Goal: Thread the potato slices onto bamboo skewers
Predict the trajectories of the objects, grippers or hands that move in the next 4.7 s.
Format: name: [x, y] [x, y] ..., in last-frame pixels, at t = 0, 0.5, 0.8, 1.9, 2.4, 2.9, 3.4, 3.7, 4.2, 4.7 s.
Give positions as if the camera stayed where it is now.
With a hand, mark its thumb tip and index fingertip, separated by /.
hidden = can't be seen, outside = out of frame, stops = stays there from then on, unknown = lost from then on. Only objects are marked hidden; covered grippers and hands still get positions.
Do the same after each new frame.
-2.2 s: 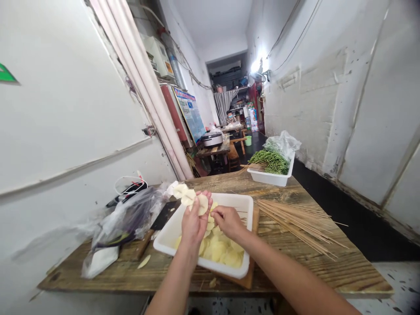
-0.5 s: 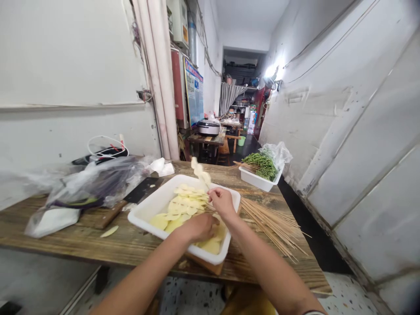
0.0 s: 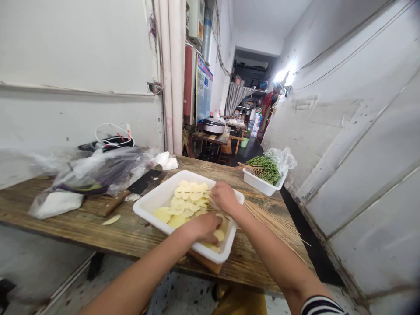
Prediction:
bamboo skewer: hidden hidden hidden [263, 228] [262, 224] [225, 217] [220, 216] [220, 215] [218, 215] [209, 208]
round potato slice: hidden hidden hidden [201, 229] [206, 208] [198, 198] [194, 192] [194, 191] [196, 190] [194, 185]
left hand: [218, 246]/[219, 231] [215, 222]/[218, 220] [213, 231]/[211, 230] [196, 231]/[205, 228] [209, 202]/[206, 201] [201, 191]/[201, 193] [199, 193]/[195, 192] [198, 192]/[193, 192] [198, 192]/[194, 192] [195, 187]/[191, 188]
right hand: [211, 194]/[213, 196] [260, 234]/[260, 233] [264, 232]/[263, 236] [271, 233]/[269, 235] [267, 230]/[261, 223] [235, 232]/[227, 223] [230, 229]/[224, 221] [231, 228]/[225, 222] [228, 228]/[224, 223] [213, 212]/[205, 209]

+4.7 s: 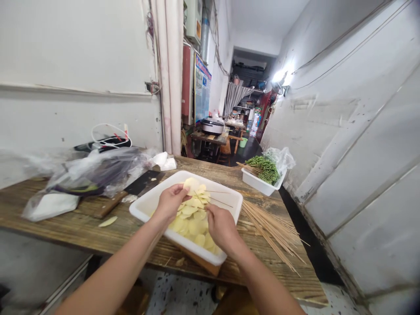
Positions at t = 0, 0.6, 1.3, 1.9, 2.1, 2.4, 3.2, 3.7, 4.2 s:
bamboo skewer: [207, 208] [203, 207] [197, 205] [200, 209] [200, 209] [200, 208] [199, 209] [200, 204] [200, 205]
round potato slice: [191, 186] [181, 179] [177, 182] [177, 183] [178, 183] [179, 184] [184, 190] [185, 187] [177, 186]
left hand: [192, 187]/[189, 188] [181, 179]/[178, 182] [176, 178]/[176, 180] [175, 182]/[172, 182] [175, 183]/[173, 182] [177, 184]/[174, 184] [185, 184]/[184, 187] [183, 184]/[181, 187] [175, 184]/[173, 184]
right hand: [211, 213]/[203, 210] [193, 200]/[187, 194] [189, 200]/[184, 196] [190, 203]/[185, 203] [192, 202]/[186, 202] [193, 200]/[187, 202] [190, 196]/[188, 201] [195, 201]/[191, 204] [207, 209]/[198, 204]

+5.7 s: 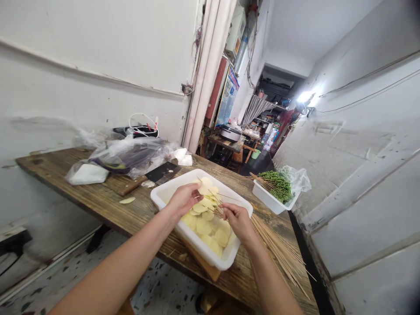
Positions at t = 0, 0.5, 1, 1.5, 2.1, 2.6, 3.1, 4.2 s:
bamboo skewer: [219, 205] [215, 200] [215, 201] [222, 195] stops
round potato slice: [205, 186] [210, 191] [210, 192] [221, 188] stops
left hand: [202, 184]/[201, 184] [207, 189]/[207, 190] [208, 189]/[207, 186] [207, 223]/[206, 222] [200, 230]/[206, 221] [213, 220]/[204, 225] [221, 222]/[215, 225] [186, 211]/[180, 212]
right hand: [225, 207]/[218, 208] [216, 202]/[211, 206] [218, 209]/[216, 210] [225, 204]/[222, 209] stops

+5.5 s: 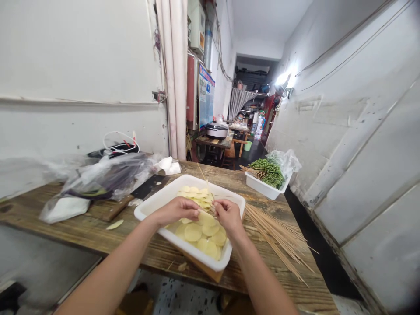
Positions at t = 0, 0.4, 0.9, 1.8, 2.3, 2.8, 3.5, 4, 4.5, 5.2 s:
bamboo skewer: [211, 194] [211, 194] [209, 193] [198, 206] [198, 205] [199, 204] [199, 201] [201, 200] [193, 202] [193, 202]
round potato slice: [209, 196] [209, 197] [207, 198] [191, 205] [191, 204] [192, 202] [194, 198] [195, 199] [188, 200] [189, 200]
round potato slice: [206, 218] [201, 223] [200, 226] [164, 182] [168, 181] [170, 179] [178, 181] [176, 183] [170, 182] [170, 185]
left hand: [200, 213]/[202, 214] [201, 216]/[200, 217] [199, 218]/[199, 215] [162, 181]/[160, 183] [166, 181]/[164, 182] [170, 183]/[170, 181] [175, 184]/[175, 184] [179, 186]/[179, 183] [172, 182]/[173, 180] [170, 183]/[172, 183]
right hand: [215, 202]/[212, 205] [214, 202]/[211, 205] [212, 203]/[210, 206] [207, 212]/[204, 216] [208, 212]/[204, 217] [208, 208]/[205, 216] [207, 207]/[202, 210] [207, 207]/[202, 207] [200, 204]/[196, 211] [200, 207]/[195, 214]

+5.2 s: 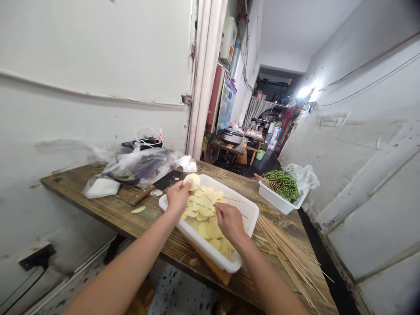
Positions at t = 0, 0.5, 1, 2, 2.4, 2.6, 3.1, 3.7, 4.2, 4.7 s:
bamboo skewer: [211, 202] [212, 205] [213, 202] [213, 204] [214, 202] [215, 200] [215, 202] [224, 195] stops
round potato slice: [207, 199] [206, 201] [209, 201] [208, 202] [210, 202] [212, 200] [210, 200] [223, 190] stops
round potato slice: [192, 182] [194, 183] [191, 181] [192, 182] [193, 183] [194, 183] [199, 184] [217, 181] [220, 181] [220, 181]
left hand: [192, 180]/[193, 181] [196, 182]/[195, 183] [195, 181]/[194, 180] [190, 182]/[191, 180] [192, 183]/[193, 181] [193, 183]/[193, 181] [198, 186]/[199, 185] [211, 202]/[211, 205] [203, 238]/[212, 225] [212, 199]/[207, 198]
right hand: [217, 208]/[212, 213] [219, 208]/[211, 213] [219, 208]/[211, 211] [218, 208]/[214, 212] [218, 208]/[215, 211] [220, 206]/[216, 210] [218, 207]/[214, 211] [227, 199]/[221, 201] stops

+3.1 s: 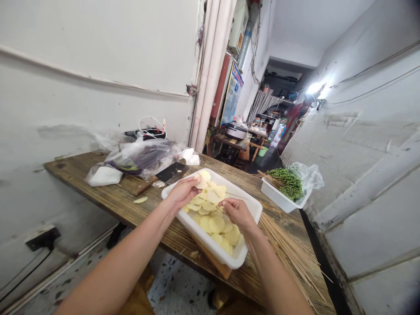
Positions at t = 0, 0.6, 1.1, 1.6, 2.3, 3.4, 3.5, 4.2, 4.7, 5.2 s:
bamboo skewer: [219, 197] [228, 190] [230, 190] [230, 188] [215, 200] stops
round potato slice: [214, 195] [227, 186] [229, 185] [230, 186] [212, 202] [213, 197] stops
round potato slice: [203, 179] [221, 176] [225, 176] [225, 176] [206, 194] stops
round potato slice: hidden hidden hidden [213, 197] [193, 173] [198, 174] [199, 174] [199, 176] stops
left hand: [202, 180]/[203, 179] [215, 197]/[214, 200] [205, 232]/[214, 220] [216, 194]/[211, 193] [192, 172]/[189, 173] [200, 175]/[196, 177] [201, 176]/[196, 177] [198, 175]/[195, 176] [195, 177]/[194, 176] [195, 177]/[195, 174]
right hand: [222, 202]/[217, 206] [231, 195]/[224, 197] [233, 196]/[225, 196] [233, 196]/[225, 196] [223, 207]/[216, 210] stops

